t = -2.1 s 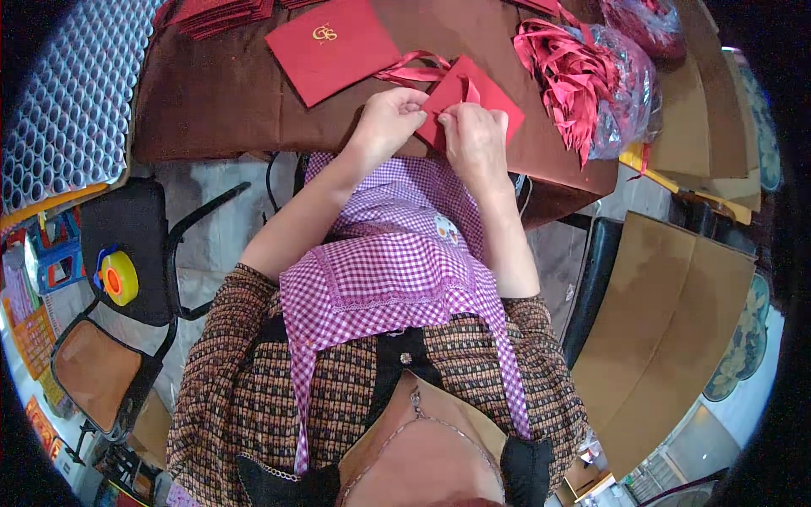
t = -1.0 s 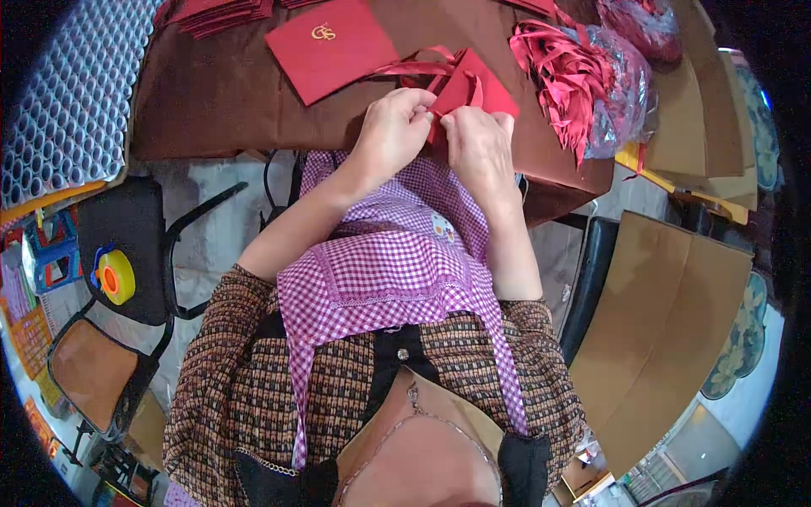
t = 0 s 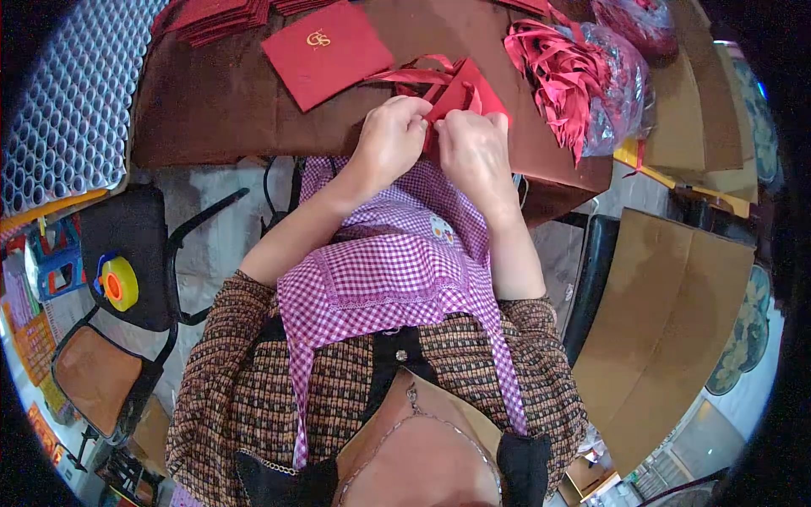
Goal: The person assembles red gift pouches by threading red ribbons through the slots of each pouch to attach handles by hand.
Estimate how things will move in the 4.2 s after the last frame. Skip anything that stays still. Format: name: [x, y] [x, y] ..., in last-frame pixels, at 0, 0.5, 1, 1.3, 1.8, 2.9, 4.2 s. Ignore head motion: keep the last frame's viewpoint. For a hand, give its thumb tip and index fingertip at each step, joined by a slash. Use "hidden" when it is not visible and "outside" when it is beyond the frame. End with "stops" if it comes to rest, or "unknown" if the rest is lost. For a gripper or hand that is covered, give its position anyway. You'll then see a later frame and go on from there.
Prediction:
red gift pouch with gold logo: [464, 109] [461, 120] [441, 171] [436, 169] [441, 183] [441, 159] [434, 184]
red satin ribbon: [473, 99] [470, 99] [442, 162] [436, 168] [438, 178] [454, 132] [451, 155]
left hand: [420, 119]/[423, 104] [417, 119]/[423, 108] [415, 149]/[421, 144] [410, 160]/[412, 161] [418, 168]/[414, 167] [416, 140]/[429, 136] [416, 159]/[427, 152]
right hand: [440, 125]/[452, 135] [453, 121]/[463, 110] [446, 151]/[445, 145] [437, 154]/[439, 152] [443, 172]/[439, 163] [483, 99]/[484, 94] [436, 118]/[423, 111]

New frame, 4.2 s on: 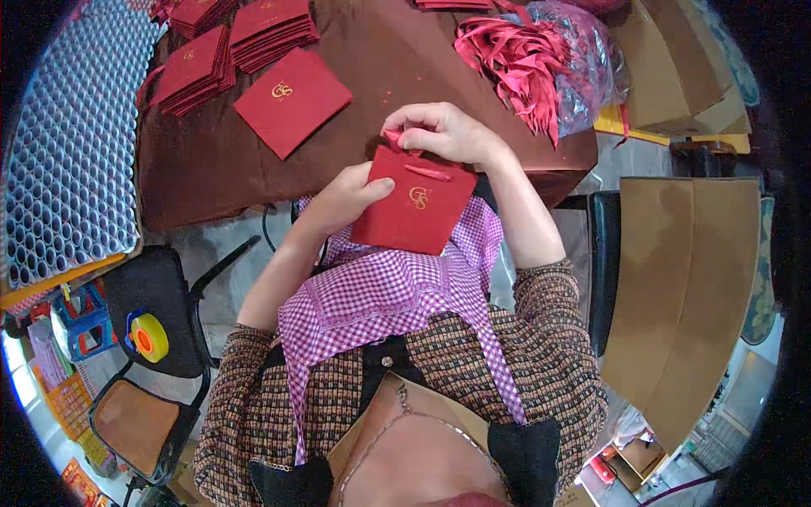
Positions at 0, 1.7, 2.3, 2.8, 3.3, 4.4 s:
red gift pouch with gold logo: [414, 202] [435, 38] outside outside outside outside
red gift pouch with gold logo: [293, 101] [293, 101] [293, 101] [293, 101] [293, 101] [313, 99]
red satin ribbon: [424, 171] [422, 16] outside outside outside hidden
left hand: [392, 182]/[404, 173] [327, 87]/[351, 84] [28, 183]/[61, 144] [49, 165]/[95, 120] [97, 146]/[133, 121] [284, 92]/[269, 86]
right hand: [399, 140]/[388, 137] [490, 86]/[461, 55] [468, 6]/outside outside outside [497, 73]/[497, 67]

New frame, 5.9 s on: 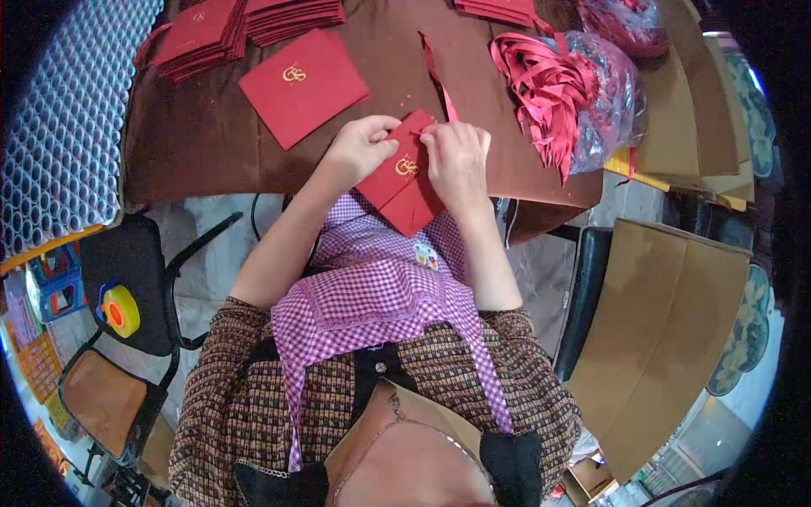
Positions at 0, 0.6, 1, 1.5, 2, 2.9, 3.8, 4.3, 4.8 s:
red gift pouch with gold logo: [412, 174] [409, 175] [409, 175] [411, 176] [414, 178] [413, 190] [412, 189] [419, 194] [423, 189]
red satin ribbon: [444, 94] [440, 95] [442, 98] [451, 104] [448, 101] [446, 97] [459, 117] [434, 154] [434, 147]
left hand: [400, 147]/[401, 126] [395, 147]/[399, 131] [397, 146]/[401, 134] [400, 151]/[402, 129] [398, 148]/[401, 123] [410, 149]/[416, 146] [400, 149]/[404, 147] [381, 124]/[386, 128] [355, 126]/[355, 113]
right hand: [427, 138]/[431, 134] [419, 138]/[428, 140] [419, 135]/[429, 140] [419, 139]/[426, 143] [421, 133]/[425, 125] [433, 145]/[430, 139] [429, 161]/[432, 156] [447, 150]/[445, 144] [451, 143]/[448, 137]

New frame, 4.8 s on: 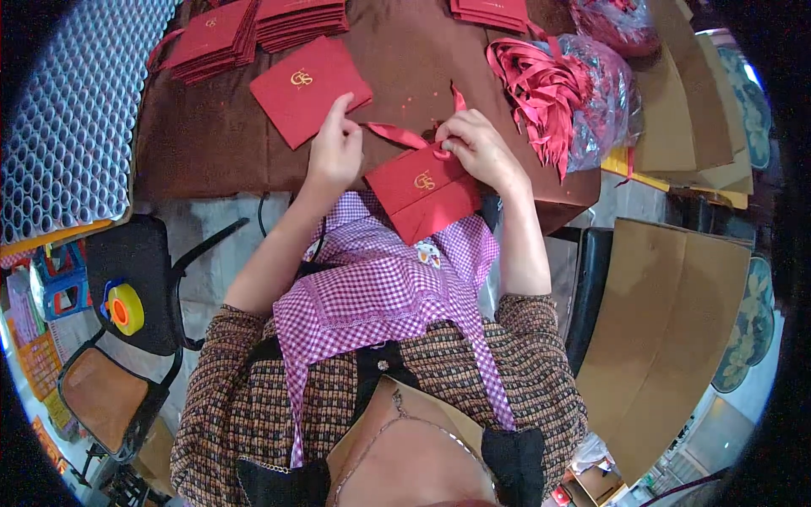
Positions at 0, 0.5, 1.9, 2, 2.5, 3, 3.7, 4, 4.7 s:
red gift pouch with gold logo: [424, 189] [424, 187] [429, 180] [430, 180] [437, 176] [426, 192] [427, 200] [427, 203] [428, 212]
red satin ribbon: [435, 147] [445, 151] [441, 147] [442, 145] [445, 145] [421, 152] [423, 193] [426, 193] [414, 194]
left hand: [359, 128]/[359, 115] [380, 166]/[384, 155] [384, 167]/[391, 153] [386, 163]/[394, 150] [396, 167]/[407, 152] [398, 180]/[407, 168] [404, 189]/[404, 187] [404, 177]/[403, 180] [369, 130]/[381, 131]
right hand: [451, 143]/[448, 137] [457, 93]/[464, 86] [406, 175]/[414, 174] [407, 172]/[417, 174] [407, 172]/[418, 176] [432, 172]/[426, 156] [430, 184]/[429, 184] [437, 181]/[435, 180] [445, 207]/[442, 204]

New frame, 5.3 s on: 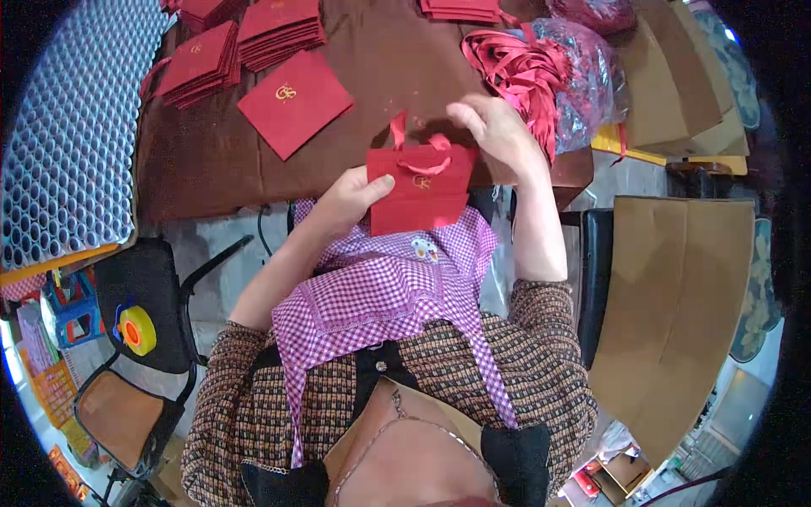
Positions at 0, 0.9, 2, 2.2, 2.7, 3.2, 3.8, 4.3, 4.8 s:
red gift pouch with gold logo: [419, 189] [388, 170] [398, 158] [404, 162] [407, 164] [407, 165] [405, 172] [404, 173] [406, 183]
red satin ribbon: [424, 166] [386, 129] [364, 102] [367, 104] [367, 101] [371, 104] [372, 105] [371, 107] [371, 116]
red satin ribbon: hidden hidden [494, 58] [492, 62] [445, 89] [433, 95] [447, 94] [449, 95] [449, 110]
left hand: [394, 178]/[408, 172] [369, 150]/[375, 128] [363, 145]/[359, 132] [368, 151]/[363, 133] [376, 146]/[372, 128] [381, 149]/[378, 136] [382, 151]/[380, 133] [383, 153]/[380, 134] [388, 159]/[390, 140]
right hand: [456, 109]/[457, 112] [430, 231]/[416, 153] [483, 71]/[489, 69] [488, 77]/[491, 73] [452, 134]/[440, 116] [443, 132]/[434, 117] [408, 140]/[410, 135] [403, 143]/[409, 140] [403, 144]/[410, 147]

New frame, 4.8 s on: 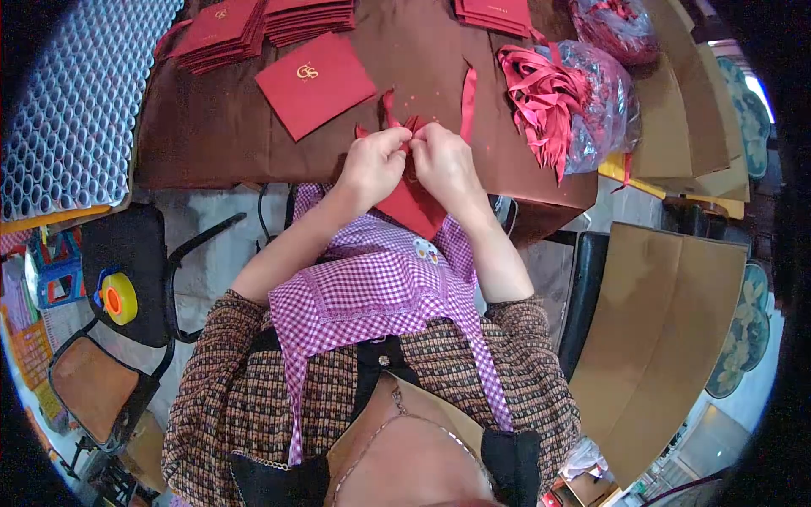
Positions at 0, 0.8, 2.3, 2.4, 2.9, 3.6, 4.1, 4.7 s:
red gift pouch with gold logo: [414, 179] [415, 192] [425, 190] [425, 188] [428, 185] [427, 176] [427, 177] [432, 172]
red satin ribbon: [388, 106] [394, 114] [411, 110] [410, 107] [408, 112] [407, 103] [406, 104] [418, 99]
red satin ribbon: [468, 112] [439, 163] [441, 153] [441, 153] [449, 153] [437, 144] [439, 147] [445, 143]
left hand: [399, 152]/[403, 133] [405, 154]/[415, 148] [380, 128]/[383, 114] [392, 171]/[391, 156] [377, 170]/[383, 157] [384, 161]/[388, 150] [379, 159]/[387, 149] [389, 150]/[394, 141]
right hand: [417, 139]/[424, 143] [428, 148]/[426, 141] [443, 142]/[440, 138] [443, 140]/[437, 134] [482, 102]/[487, 101] [414, 168]/[417, 161] [405, 167]/[410, 163] [407, 164]/[416, 164]

